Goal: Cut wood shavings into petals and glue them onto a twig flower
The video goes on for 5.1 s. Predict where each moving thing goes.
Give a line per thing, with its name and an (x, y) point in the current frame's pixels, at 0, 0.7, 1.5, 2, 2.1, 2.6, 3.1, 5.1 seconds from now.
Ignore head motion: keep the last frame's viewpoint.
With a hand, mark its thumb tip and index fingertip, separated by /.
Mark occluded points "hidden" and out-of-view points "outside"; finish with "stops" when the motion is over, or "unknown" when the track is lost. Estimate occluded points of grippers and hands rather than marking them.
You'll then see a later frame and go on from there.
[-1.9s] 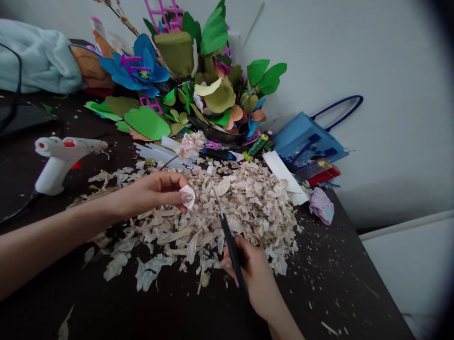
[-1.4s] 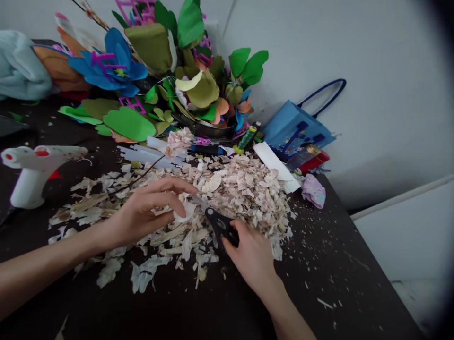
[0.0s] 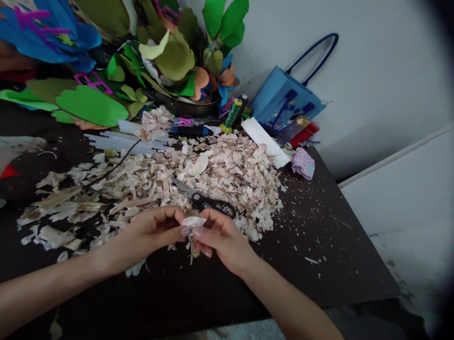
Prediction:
black-handled scissors: (202, 200) (202, 200) (202, 200) (202, 200) (202, 200) (202, 200) (202, 203) (194, 213)
pale wood shaving petal: (193, 224) (194, 228) (194, 229) (194, 226) (195, 228) (191, 227) (180, 207) (155, 178)
left hand: (192, 232)/(185, 235) (189, 236)/(185, 237) (192, 237)/(185, 239) (192, 235)/(185, 238) (191, 236)/(184, 237) (192, 229)/(189, 226) (181, 206)/(177, 210) (160, 175)/(155, 183)
right hand: (193, 229)/(196, 230) (194, 231)/(198, 232) (192, 230)/(197, 235) (195, 226)/(199, 230) (195, 227)/(200, 228) (193, 224)/(198, 228) (214, 218)/(218, 212) (195, 251)/(210, 240)

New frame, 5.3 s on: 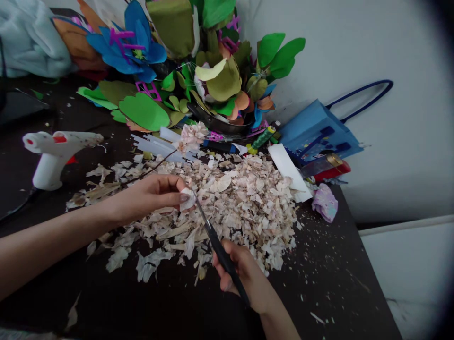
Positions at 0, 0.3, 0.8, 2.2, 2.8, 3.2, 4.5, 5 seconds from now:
black-handled scissors: (214, 237) (214, 237) (213, 239) (208, 253) (207, 252) (207, 250) (224, 228) (225, 238)
pale wood shaving petal: (187, 198) (186, 200) (182, 202) (170, 222) (168, 223) (167, 224) (179, 219) (183, 211)
right hand: (210, 281)/(224, 270) (210, 280)/(223, 272) (210, 280)/(220, 274) (211, 292)/(228, 275) (209, 289)/(227, 274) (208, 284)/(229, 273) (221, 246)/(237, 253) (216, 273)/(225, 260)

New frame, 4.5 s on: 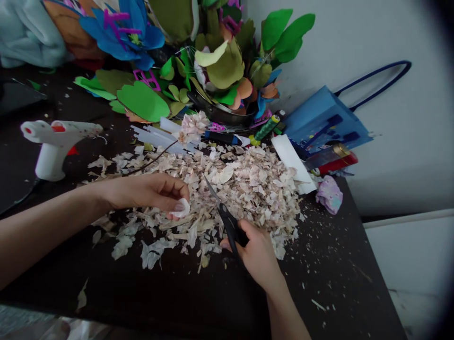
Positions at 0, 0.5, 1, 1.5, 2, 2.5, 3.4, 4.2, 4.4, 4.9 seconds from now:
black-handled scissors: (226, 218) (227, 227) (219, 238) (223, 214) (241, 231) stops
pale wood shaving petal: (180, 209) (184, 201) (184, 201) (185, 196) (199, 196) (185, 193) (161, 191) (172, 189) (178, 185) (183, 178)
white hot glue gun: (57, 143) (57, 143) (57, 143) (57, 143) (57, 143) (57, 143) (57, 143) (57, 143) (58, 139) (86, 169)
left hand: (186, 211)/(184, 213) (188, 204)/(189, 205) (186, 207)/(185, 210) (189, 200)/(191, 200) (199, 188)/(201, 193) (184, 187)/(182, 189) (162, 187)/(158, 193) (53, 163)/(18, 144) (70, 155)/(39, 157) (80, 197)/(89, 178)
right hand: (223, 235)/(239, 242) (218, 261)/(228, 249) (216, 269)/(226, 260) (232, 231)/(234, 225) (220, 224)/(219, 212) (202, 188)/(202, 195) (159, 189)/(169, 193) (170, 189)/(178, 193) (176, 186)/(184, 193) (189, 178)/(191, 190)

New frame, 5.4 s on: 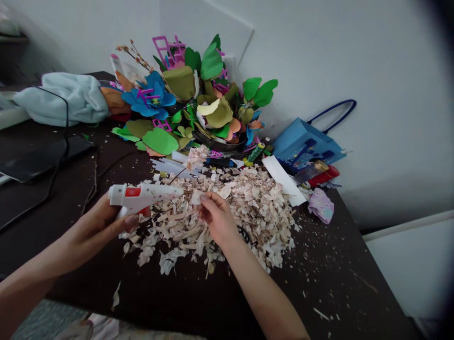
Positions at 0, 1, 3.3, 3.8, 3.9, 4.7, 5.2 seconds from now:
pale wood shaving petal: (197, 197) (197, 198) (197, 201) (201, 198) (203, 196) (216, 190) (217, 189)
white hot glue gun: (139, 198) (142, 200) (143, 202) (116, 178) stops
left hand: (134, 217)/(144, 201) (132, 219)/(141, 206) (133, 220)/(142, 209) (117, 197)/(101, 191) (117, 195)/(103, 189) (182, 172)/(180, 170) (189, 169)/(184, 173)
right hand: (201, 197)/(202, 206) (202, 196)/(202, 207) (201, 198)/(204, 206) (204, 197)/(208, 205) (207, 195)/(211, 204) (219, 190)/(222, 198) (222, 188)/(224, 196)

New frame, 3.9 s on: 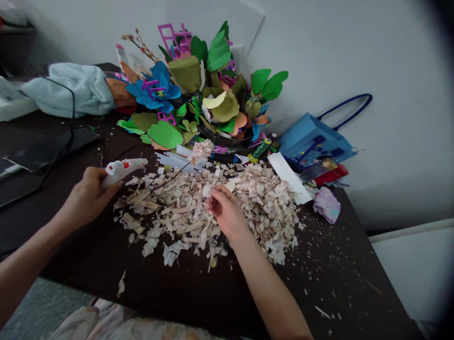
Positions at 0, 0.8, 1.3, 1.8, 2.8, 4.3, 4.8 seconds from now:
pale wood shaving petal: (208, 191) (221, 185) (222, 183) (214, 170) (206, 165) (206, 164) (206, 168)
left hand: (122, 187)/(109, 180) (186, 166)/(184, 164) (194, 163)/(188, 167) (194, 165)/(195, 164) (199, 170)/(198, 170) (199, 174)/(199, 173) (202, 176)/(200, 175)
right hand: (212, 189)/(215, 199) (224, 185)/(226, 193) (227, 183)/(229, 191) (217, 173)/(219, 183) (209, 163)/(209, 177) (208, 167)/(206, 172) (207, 172)/(207, 171)

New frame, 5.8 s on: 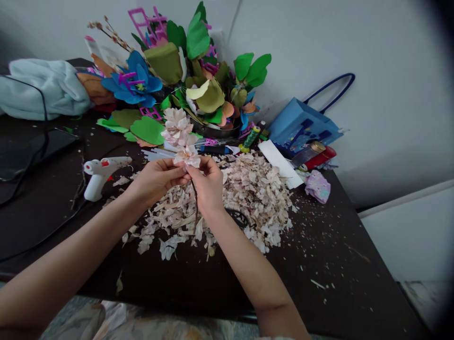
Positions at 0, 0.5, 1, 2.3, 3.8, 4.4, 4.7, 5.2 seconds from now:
twig with wood shaving flowers: (185, 153) (186, 152) (177, 144) (172, 142) (161, 143) stops
left hand: (193, 169)/(186, 168) (193, 169)/(188, 168) (190, 166)/(183, 165) (182, 170)/(179, 169) stops
right hand: (187, 163)/(195, 165) (189, 165)/(194, 166) (192, 165)/(191, 168) (192, 164)/(188, 163) (192, 165)/(178, 168) (182, 178)/(168, 159) (180, 177)/(167, 158) (181, 176)/(170, 162)

